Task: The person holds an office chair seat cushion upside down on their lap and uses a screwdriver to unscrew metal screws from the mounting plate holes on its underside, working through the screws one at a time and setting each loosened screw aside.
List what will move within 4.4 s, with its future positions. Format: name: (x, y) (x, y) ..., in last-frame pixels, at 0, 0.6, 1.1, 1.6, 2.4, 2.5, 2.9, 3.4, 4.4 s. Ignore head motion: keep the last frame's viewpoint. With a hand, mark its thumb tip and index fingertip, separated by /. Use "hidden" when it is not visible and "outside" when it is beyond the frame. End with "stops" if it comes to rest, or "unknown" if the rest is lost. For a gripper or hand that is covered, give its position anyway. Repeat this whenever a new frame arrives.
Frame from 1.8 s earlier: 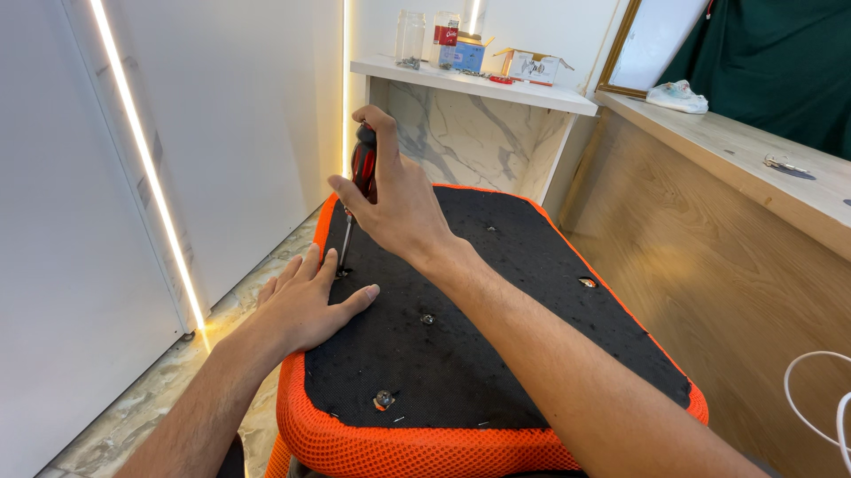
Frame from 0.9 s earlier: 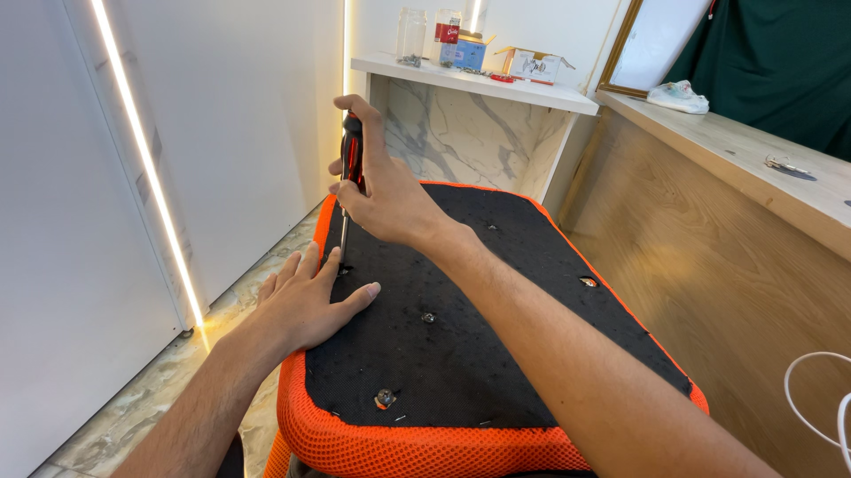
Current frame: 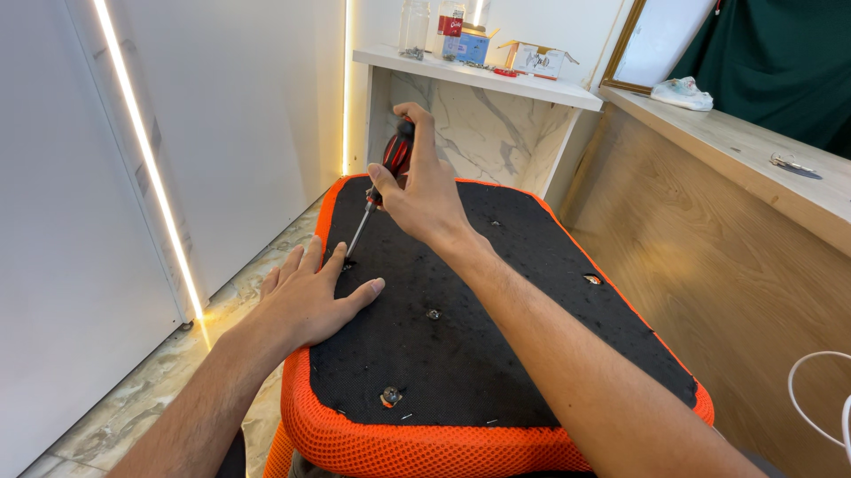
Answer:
red and black screwdriver: (384, 177) (355, 163) (348, 166) (340, 163) (461, 218) (482, 224) (511, 243) (535, 264) (513, 242)
left hand: (376, 286)/(340, 251) (379, 287)/(339, 247) (379, 287)/(335, 249) (378, 286)/(335, 249) (425, 325)/(416, 285) (449, 340)/(443, 314) (438, 329)/(440, 316) (430, 319)/(445, 309) (439, 327)/(435, 314)
right hand: (378, 168)/(405, 108) (340, 160)/(359, 88) (339, 171)/(333, 87) (324, 171)/(327, 92) (482, 195)/(509, 171) (503, 205)/(527, 178) (529, 220)/(574, 181) (547, 247)/(604, 201) (516, 240)/(556, 168)

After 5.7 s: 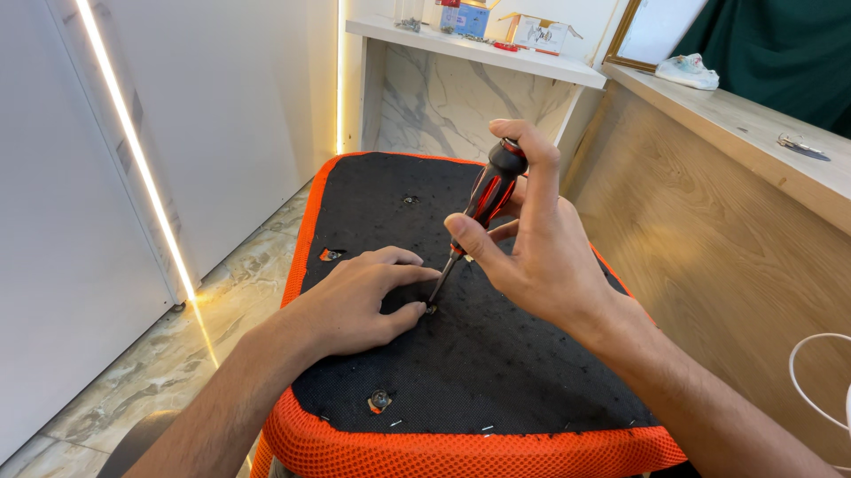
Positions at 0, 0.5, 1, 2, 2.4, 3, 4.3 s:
left hand: (422, 314)/(433, 280) (400, 292)/(407, 264) (404, 291)/(409, 261) stops
right hand: (455, 220)/(509, 122) (459, 224)/(497, 124) (455, 223)/(502, 124) (458, 221)/(500, 128) (464, 228)/(495, 126) (478, 213)/(513, 124) (462, 223)/(500, 122)

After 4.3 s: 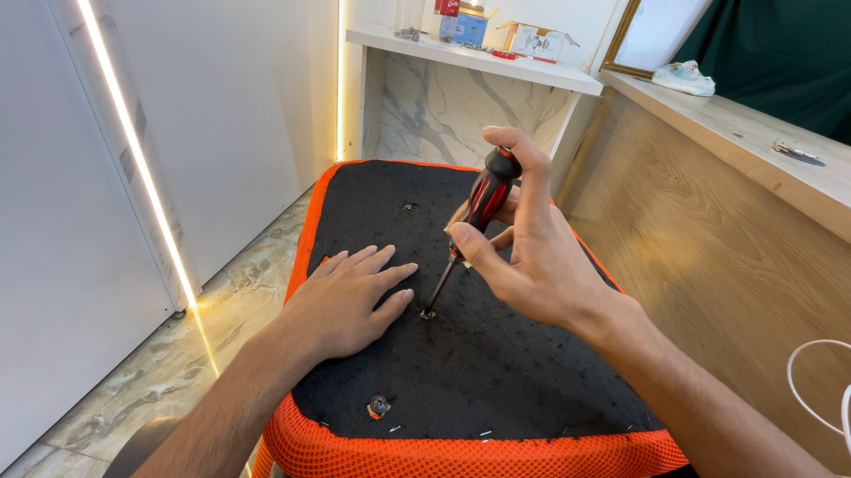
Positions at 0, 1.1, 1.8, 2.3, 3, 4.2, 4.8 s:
right hand: (458, 229)/(495, 129) (464, 225)/(491, 135) (451, 235)/(482, 133) (451, 221)/(498, 126) (455, 227)/(496, 137) (470, 215)/(504, 133) (475, 205)/(500, 131)

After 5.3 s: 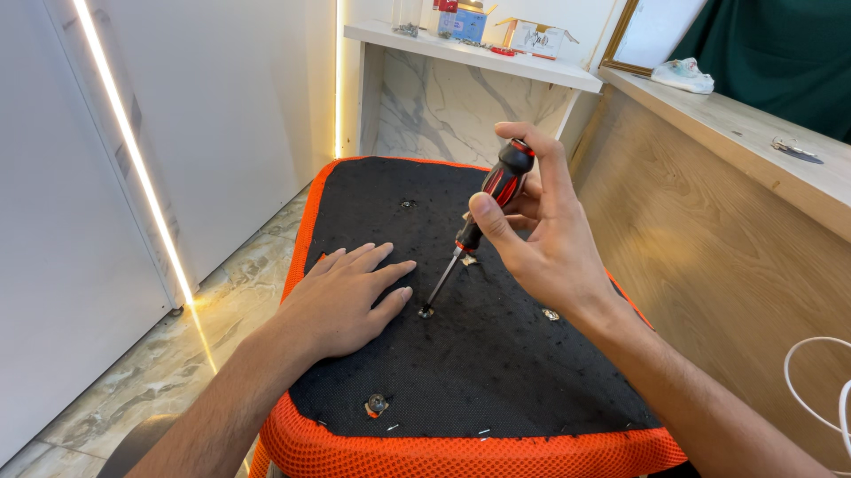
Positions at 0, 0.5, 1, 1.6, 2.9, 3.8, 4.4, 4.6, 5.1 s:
red and black screwdriver: (484, 210) (480, 210) (482, 213) (462, 228) (467, 222) (460, 212) stops
left hand: (404, 294)/(407, 265) (404, 294)/(406, 265) (404, 294)/(406, 265) (408, 290)/(412, 264) (380, 267)/(314, 241) (408, 313)/(426, 296) (423, 313)/(424, 300) stops
right hand: (475, 202)/(504, 128) (471, 203)/(497, 117) (466, 217)/(506, 132) (444, 243)/(473, 149) (451, 222)/(479, 140) (452, 223)/(481, 130) (452, 221)/(469, 131) (456, 212)/(486, 126) (450, 222)/(483, 133)

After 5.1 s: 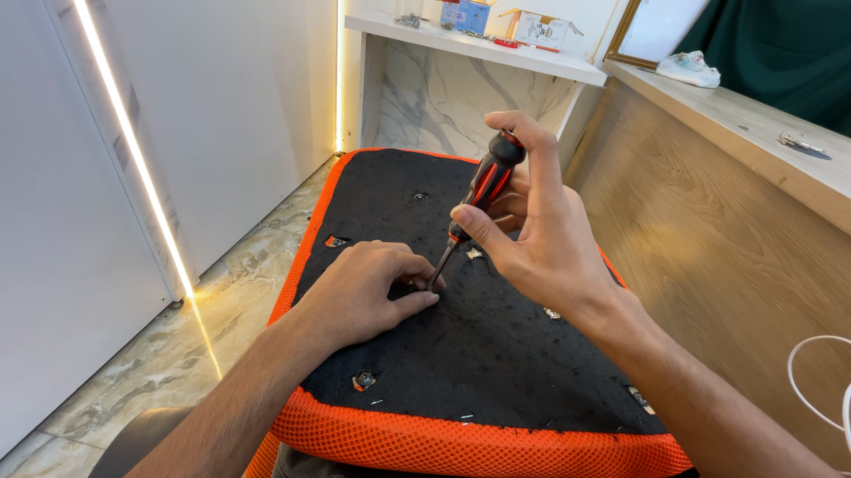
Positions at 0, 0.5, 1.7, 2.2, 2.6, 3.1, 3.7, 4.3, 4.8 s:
left hand: (434, 301)/(436, 289) (434, 303)/(435, 291) (435, 302)/(437, 289) (435, 303)/(437, 289) (422, 306)/(439, 280) (417, 279)/(391, 239) (416, 280)/(394, 246) stops
right hand: (464, 212)/(500, 123) (463, 210)/(485, 119) (478, 202)/(502, 115) (466, 214)/(514, 128) (481, 205)/(519, 127) (472, 215)/(496, 125) (484, 196)/(516, 118) (483, 209)/(510, 116) (470, 215)/(514, 126)

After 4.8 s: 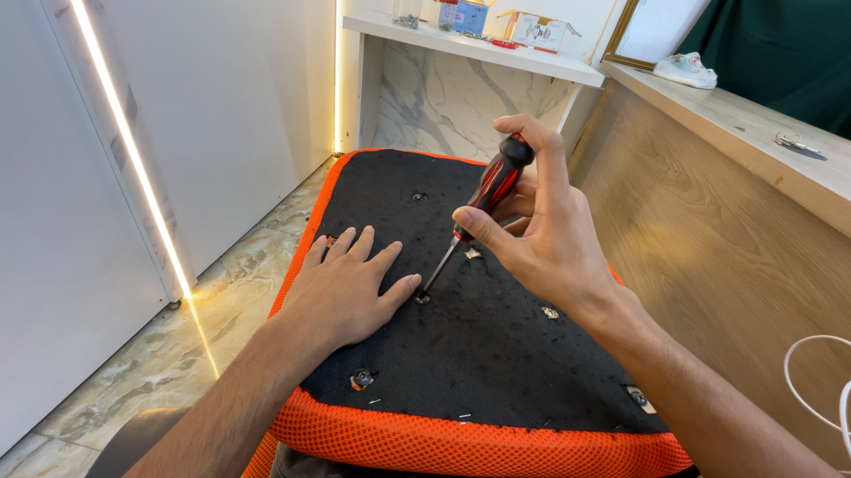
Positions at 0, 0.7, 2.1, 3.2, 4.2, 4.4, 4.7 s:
red and black screwdriver: (480, 204) (478, 207) (496, 208) (638, 225) (633, 235) stops
left hand: (414, 281)/(394, 246) (414, 281)/(394, 245) (420, 283)/(395, 246) (571, 342)/(559, 309) (546, 339)/(535, 318) stops
right hand: (465, 213)/(509, 124) (461, 217)/(506, 127) (492, 209)/(531, 135) (635, 224)/(702, 159) (629, 233)/(702, 166) (635, 230)/(712, 165) (631, 234)/(713, 166)

